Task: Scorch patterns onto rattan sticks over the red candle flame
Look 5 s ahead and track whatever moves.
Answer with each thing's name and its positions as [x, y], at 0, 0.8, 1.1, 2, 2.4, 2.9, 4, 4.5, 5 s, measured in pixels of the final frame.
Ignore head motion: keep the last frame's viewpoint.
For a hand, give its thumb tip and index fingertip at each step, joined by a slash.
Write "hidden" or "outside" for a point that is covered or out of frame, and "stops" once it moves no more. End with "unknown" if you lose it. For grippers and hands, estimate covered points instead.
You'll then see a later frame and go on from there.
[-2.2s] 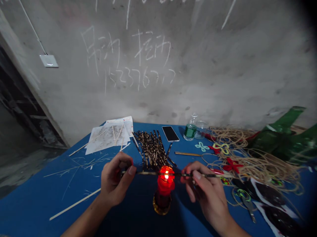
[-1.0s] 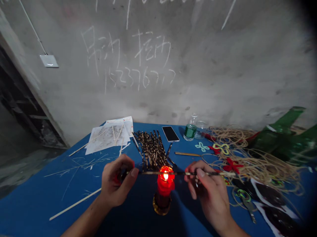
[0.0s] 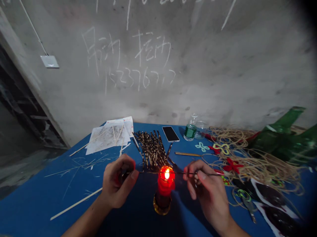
scorch-patterned rattan stick: [178, 173] [167, 169] [166, 170] [158, 170] [157, 170] [157, 170] [157, 171] [158, 163] [173, 164]
left hand: [135, 171]/[132, 174] [127, 161]/[124, 168] [125, 159]/[120, 166] [118, 149]/[116, 157] [119, 146]/[122, 148] [118, 143]/[116, 145] [124, 145]/[124, 144] [116, 145]/[116, 144] [136, 159]/[139, 162]
right hand: [196, 169]/[189, 177] [195, 170]/[186, 181] [201, 169]/[188, 189] [197, 177]/[187, 190] [193, 184]/[182, 185] [205, 192]/[184, 191] [183, 184]/[184, 200] [199, 170]/[194, 184] [205, 155]/[194, 172]

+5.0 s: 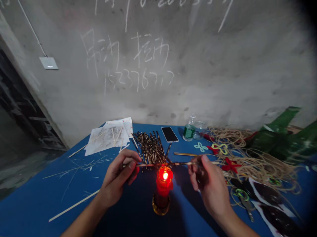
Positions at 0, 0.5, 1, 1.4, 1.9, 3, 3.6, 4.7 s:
scorch-patterned rattan stick: [171, 164] [176, 172] [178, 169] [182, 170] [184, 170] [188, 172] [188, 170] [188, 167]
left hand: [134, 160]/[138, 162] [140, 169]/[145, 167] [142, 171]/[144, 169] [142, 173]/[141, 173] [144, 170]/[143, 171] [146, 174]/[147, 174] [145, 173]/[148, 174] [141, 170]/[146, 173]
right hand: [202, 155]/[191, 172] [189, 182]/[185, 191] [194, 164]/[192, 188] [197, 163]/[203, 192] [195, 164]/[203, 196] [199, 164]/[207, 199] [201, 161]/[210, 193] [201, 159]/[211, 187]

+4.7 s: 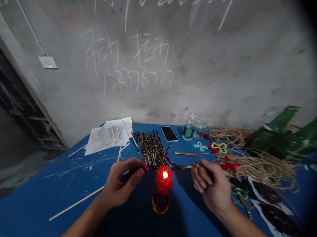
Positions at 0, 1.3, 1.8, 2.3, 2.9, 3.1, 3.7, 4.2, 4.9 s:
scorch-patterned rattan stick: [187, 167] [187, 165] [187, 165] [187, 166] [187, 166] [187, 165] [188, 168] [206, 179] [201, 180]
left hand: [141, 170]/[146, 172] [142, 167]/[146, 171] [141, 168]/[145, 171] [141, 167]/[145, 171] [141, 167]/[145, 170] [140, 166]/[145, 169] [136, 164]/[141, 166] [123, 153]/[128, 159] [123, 153]/[127, 159]
right hand: [200, 158]/[211, 186] [199, 156]/[209, 178] [201, 154]/[210, 176] [203, 156]/[207, 170] [204, 156]/[209, 172] [204, 157]/[207, 174] [196, 165]/[195, 180] [189, 177]/[185, 184] [191, 175]/[186, 189]

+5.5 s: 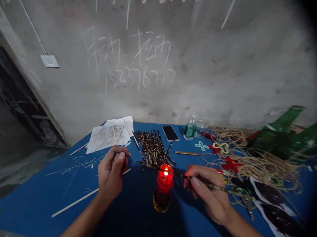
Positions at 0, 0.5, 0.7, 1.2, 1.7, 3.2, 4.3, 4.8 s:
scorch-patterned rattan stick: [190, 178] [189, 179] [189, 179] [185, 178] [182, 178] [188, 186] [184, 184] [182, 184]
left hand: [123, 152]/[127, 157] [124, 151]/[128, 157] [124, 151]/[128, 157] [121, 151]/[127, 157] [121, 151]/[126, 157] [120, 153]/[126, 157] [140, 168]/[151, 160] [142, 163]/[145, 159]
right hand: [189, 178]/[185, 185] [190, 179]/[184, 185] [191, 175]/[184, 188] [189, 176]/[182, 184] [181, 178]/[179, 186] [176, 187]/[184, 186] [191, 185]/[185, 188] [187, 188]/[187, 187]

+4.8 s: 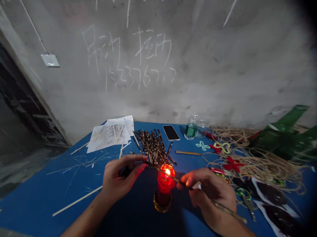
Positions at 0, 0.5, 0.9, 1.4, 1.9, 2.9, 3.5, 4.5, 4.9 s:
scorch-patterned rattan stick: [183, 184] [177, 179] [175, 178] [173, 177] [169, 173] [163, 170] [160, 168] [160, 166] [166, 158]
left hand: [142, 163]/[145, 159] [139, 156]/[141, 152] [137, 156]/[140, 152] [138, 157]/[139, 151] [136, 157]/[138, 152] [132, 154]/[133, 152] [130, 153]/[134, 148] [130, 152]/[134, 150] [127, 151]/[126, 147]
right hand: [188, 189]/[188, 188] [191, 190]/[189, 193] [191, 189]/[187, 190] [190, 187]/[184, 189] [194, 182]/[186, 188] [195, 181]/[188, 180] [189, 180]/[189, 179] [194, 179]/[192, 176] [210, 159]/[211, 159]

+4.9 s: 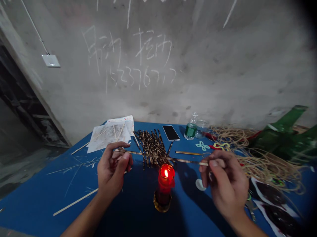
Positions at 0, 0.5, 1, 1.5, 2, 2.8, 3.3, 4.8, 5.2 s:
scorch-patterned rattan stick: [166, 158] [171, 152] [170, 154] [172, 156] [187, 164] [192, 170] [196, 169] stops
left hand: [128, 151]/[127, 147] [125, 155]/[130, 157] [120, 150]/[130, 160] [125, 151]/[131, 159] [135, 162]/[141, 169] [144, 170]/[146, 182] [144, 165]/[145, 182] [145, 167]/[145, 183] [145, 168]/[146, 184]
right hand: [210, 159]/[211, 159] [213, 149]/[215, 150] [212, 151]/[214, 153] [215, 152]/[216, 149] [255, 150]/[221, 143] [202, 157]/[199, 170] [208, 151]/[207, 166] [220, 145]/[218, 165] [218, 143]/[215, 162]

